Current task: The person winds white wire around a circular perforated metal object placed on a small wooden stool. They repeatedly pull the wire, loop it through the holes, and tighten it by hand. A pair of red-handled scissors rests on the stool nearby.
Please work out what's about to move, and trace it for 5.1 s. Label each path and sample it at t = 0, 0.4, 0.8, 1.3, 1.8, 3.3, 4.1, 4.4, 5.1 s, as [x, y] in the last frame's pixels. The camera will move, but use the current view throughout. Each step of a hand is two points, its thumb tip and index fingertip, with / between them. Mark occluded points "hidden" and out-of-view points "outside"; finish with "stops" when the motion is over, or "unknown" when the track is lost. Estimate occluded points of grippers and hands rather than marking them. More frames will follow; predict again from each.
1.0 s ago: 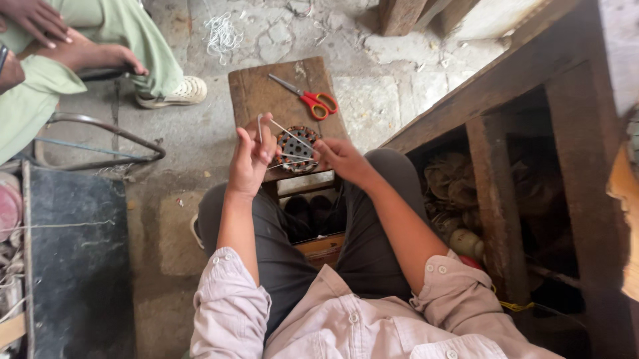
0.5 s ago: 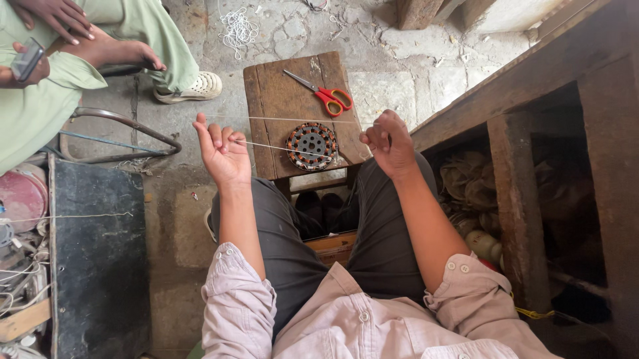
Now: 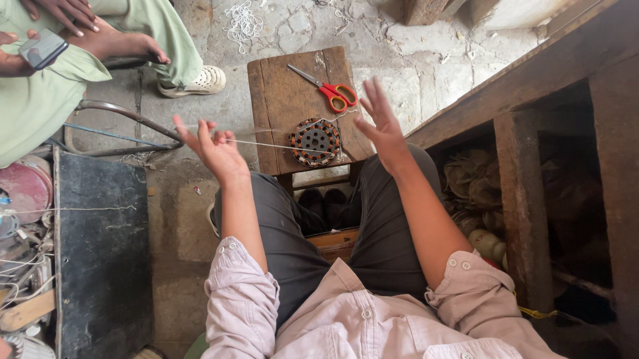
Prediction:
white wire: [245, 142] [241, 163] [262, 168] [290, 159] [268, 162] [273, 129] [234, 146] [271, 157] [270, 159]
left hand: [201, 122]/[174, 118] [213, 131]/[211, 132] [237, 149]/[233, 165] [281, 132]/[255, 111] [323, 157]/[321, 138] [211, 103]/[227, 117] [174, 136]/[169, 138] [245, 115]/[223, 107] [335, 159]/[334, 154]
right hand: [355, 120]/[375, 79] [338, 153]/[341, 151] [328, 148]/[334, 146] [332, 159]/[336, 155] [336, 157]/[340, 149] [373, 110]/[383, 129] [347, 133]/[344, 121] [338, 158]/[340, 155] [350, 119]/[352, 122]

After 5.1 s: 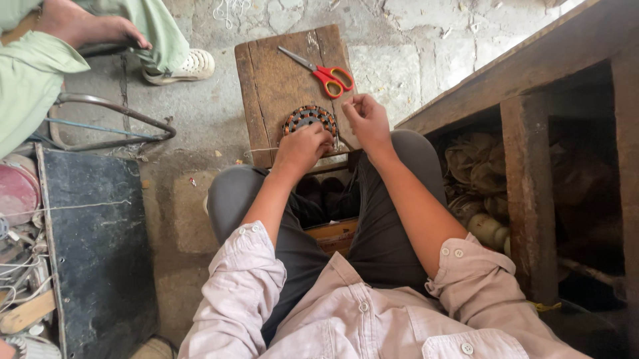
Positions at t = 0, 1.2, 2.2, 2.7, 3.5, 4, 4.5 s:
white wire: [263, 150] [302, 145] [219, 132] [237, 137] [258, 138] stops
left hand: [331, 148]/[329, 142] [259, 110]/[274, 146] [171, 116]/[177, 106] [211, 109]/[208, 107] [259, 166]/[231, 144] [265, 162]/[240, 141] [265, 166]/[249, 148]
right hand: [346, 105]/[347, 107] [323, 137]/[325, 160] [337, 134]/[339, 131] [333, 148]/[338, 145] [334, 188]/[336, 183] [329, 185]/[331, 180] [369, 213]/[367, 209]

